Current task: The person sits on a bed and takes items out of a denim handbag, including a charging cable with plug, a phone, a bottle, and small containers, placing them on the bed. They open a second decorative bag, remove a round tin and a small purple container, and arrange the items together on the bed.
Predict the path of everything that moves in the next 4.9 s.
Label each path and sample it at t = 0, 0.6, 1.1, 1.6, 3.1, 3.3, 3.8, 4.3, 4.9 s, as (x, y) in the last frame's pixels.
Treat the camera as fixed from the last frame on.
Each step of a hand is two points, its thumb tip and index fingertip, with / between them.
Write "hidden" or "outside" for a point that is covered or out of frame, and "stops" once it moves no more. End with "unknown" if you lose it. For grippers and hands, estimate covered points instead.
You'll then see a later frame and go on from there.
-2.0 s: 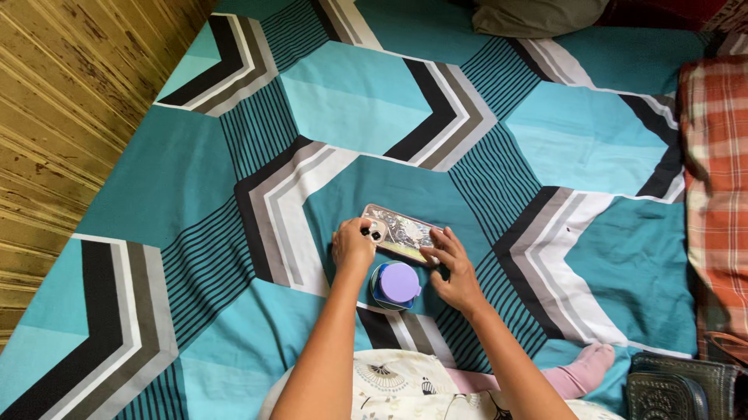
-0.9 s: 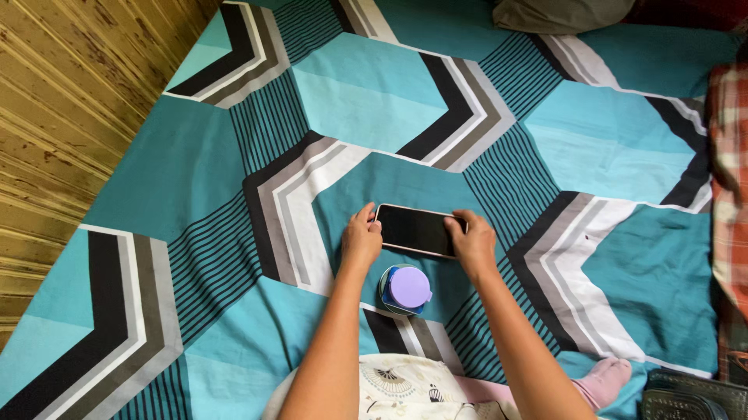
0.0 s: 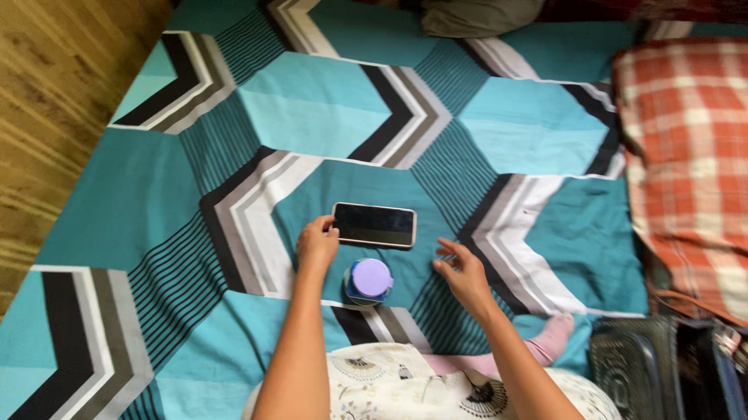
white charger with cable: hidden outside outside outside outside outside outside (541, 392) (514, 371)
denim handbag with brown strap: (672, 371) (672, 371) (657, 399) (627, 384) (669, 358) stops
left hand: (337, 227)/(331, 215) (413, 283)/(421, 267) outside outside outside outside outside outside/(508, 403) outside
right hand: (439, 264)/(442, 239) outside outside outside outside outside outside (526, 392)/(505, 370) (508, 377)/(501, 334)

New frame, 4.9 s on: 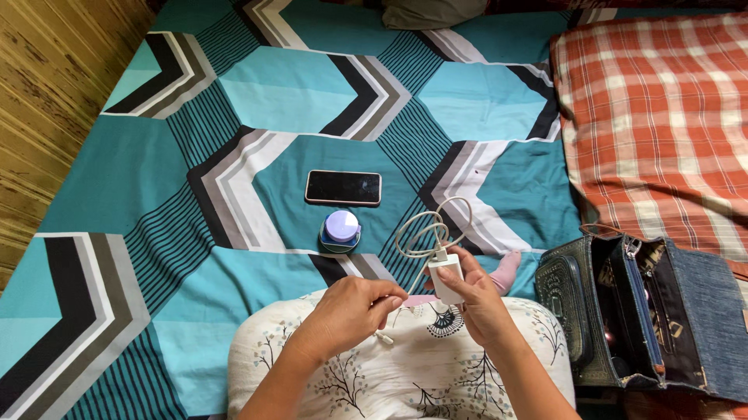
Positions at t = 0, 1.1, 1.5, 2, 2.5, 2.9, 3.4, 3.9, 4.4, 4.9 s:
white charger with cable: (442, 259) (484, 247) (417, 254) (384, 224) (334, 180) (323, 178) (332, 151) (342, 156) (358, 168) (373, 175)
left hand: (401, 300)/(404, 301) (401, 290)/(399, 293) (402, 277)/(400, 275) (376, 231)/(358, 215) (324, 174)/(316, 163) (316, 175)/(295, 164) (321, 149)/(303, 135) (331, 160)/(314, 146) (350, 174)/(331, 149) (358, 180)/(343, 162)
right hand: (442, 271)/(440, 246) (477, 268)/(482, 247) (418, 261)/(415, 252) (382, 259)/(380, 219) (352, 193)/(351, 177) (338, 188)/(340, 172) (347, 163)/(349, 148) (356, 166)/(358, 154) (371, 180)/(370, 165) (391, 184)/(394, 154)

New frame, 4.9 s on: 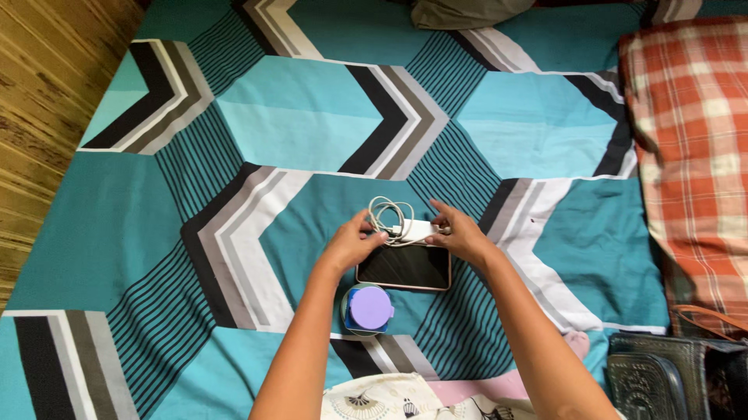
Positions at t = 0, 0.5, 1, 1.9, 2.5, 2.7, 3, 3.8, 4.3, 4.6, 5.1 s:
pink comb: hidden hidden outside outside outside (687, 417) (463, 295) (351, 270) (335, 269) (340, 267) (337, 286)
denim handbag with brown strap: (680, 378) (680, 378) (668, 396) (630, 378) (688, 375) stops
left hand: (385, 237)/(366, 208) (448, 274)/(445, 245) outside outside outside (678, 404)/(677, 389) (420, 278)/(422, 270) (315, 282)/(313, 280) (327, 296)/(322, 299) (330, 290)/(317, 290) (584, 402)/(583, 390)
right hand: (426, 241)/(429, 201) (662, 361)/(684, 326) outside outside outside outside (530, 329)/(522, 311) (388, 266)/(382, 254) (355, 242)/(343, 230) (387, 265)/(379, 252) outside

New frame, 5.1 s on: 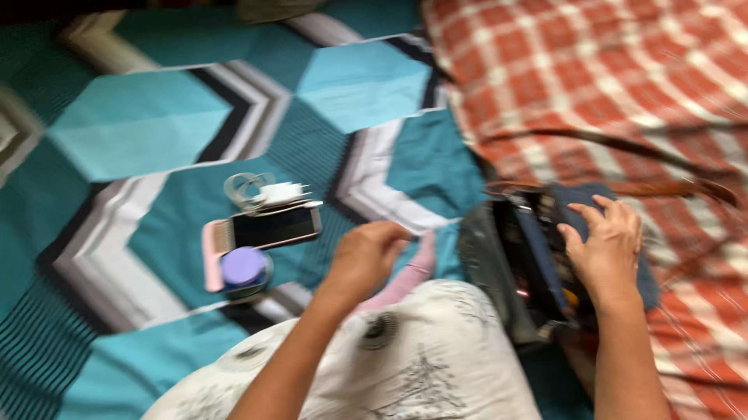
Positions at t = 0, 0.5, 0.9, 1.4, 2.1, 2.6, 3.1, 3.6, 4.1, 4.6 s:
white bottle with orange cap: (570, 299) (570, 299) hidden hidden (533, 241) (287, 235) (195, 209) (178, 193) (220, 182) (220, 178)
denim handbag with brown strap: (549, 259) (527, 267) (516, 266) (518, 262) (543, 233) stops
left hand: (403, 244)/(403, 237) (557, 292)/(546, 284) (559, 305)/(556, 291) (561, 315)/(554, 292) (545, 238)/(518, 215) (285, 231)/(274, 212) (201, 192)/(186, 187) (192, 193)/(168, 179) (220, 198)/(211, 179) (226, 196)/(216, 174)
right hand: (562, 228)/(572, 207) (587, 274)/(599, 249) (588, 271)/(596, 254) (595, 269)/(599, 256) (506, 260)/(522, 224) (298, 259)/(296, 232) (235, 218)/(221, 204) (228, 214)/(221, 198) (255, 211)/(248, 186) (256, 206)/(242, 173)

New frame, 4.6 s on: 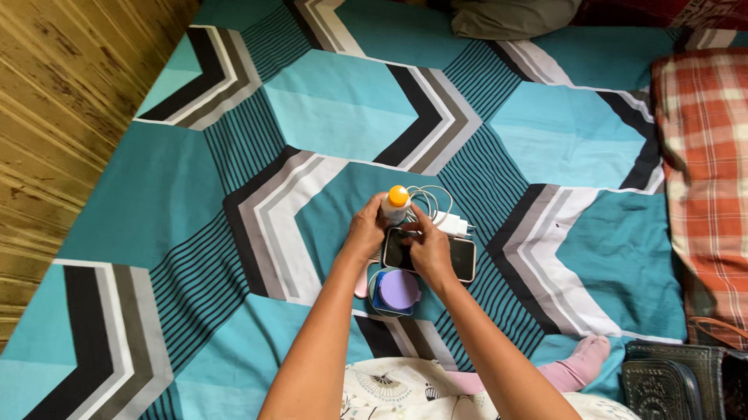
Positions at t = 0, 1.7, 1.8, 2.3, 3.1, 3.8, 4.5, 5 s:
white bottle with orange cap: (396, 205) (394, 223) stops
green tube: hidden hidden hidden hidden hidden hidden outside (484, 361)
denim handbag with brown strap: (687, 383) outside outside outside outside outside (680, 378) (680, 378)
left hand: (387, 219)/(389, 195) outside outside outside outside/(668, 400) outside outside (461, 330)/(459, 309)
right hand: (413, 242)/(413, 204) outside outside outside outside outside outside (475, 355)/(469, 329)

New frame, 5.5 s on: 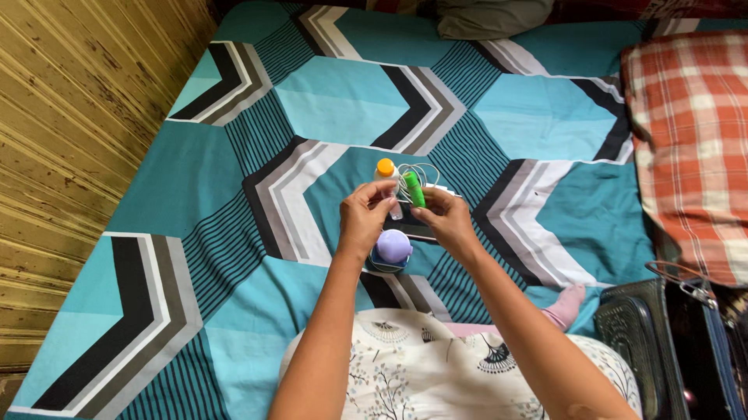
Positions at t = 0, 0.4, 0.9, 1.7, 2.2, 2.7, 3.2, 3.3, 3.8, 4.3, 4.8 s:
green tube: (414, 190) (416, 210) (398, 208) (376, 205) (372, 203) (377, 220) (383, 240) stops
small pale pink tube: (395, 209) (379, 214) hidden hidden (372, 229) stops
denim handbag with brown strap: (678, 350) (678, 350) (678, 350) (678, 350) (678, 350) (678, 350) outside outside outside outside (738, 401)
left hand: (394, 200)/(394, 184) (381, 205)/(380, 191) (379, 207)/(380, 195) (375, 196)/(378, 192) (373, 206)/(366, 205) (413, 215)/(417, 209) (659, 411)/(681, 410) (648, 408)/(668, 409) (644, 355)/(650, 353) (618, 330)/(616, 317) (616, 323)/(610, 318)
right hand: (414, 212)/(414, 197) (411, 219)/(412, 211) (396, 214)/(399, 206) (381, 210)/(378, 196) (411, 223)/(410, 210) (657, 323)/(669, 309) outside outside outside outside (624, 410)/(644, 410)

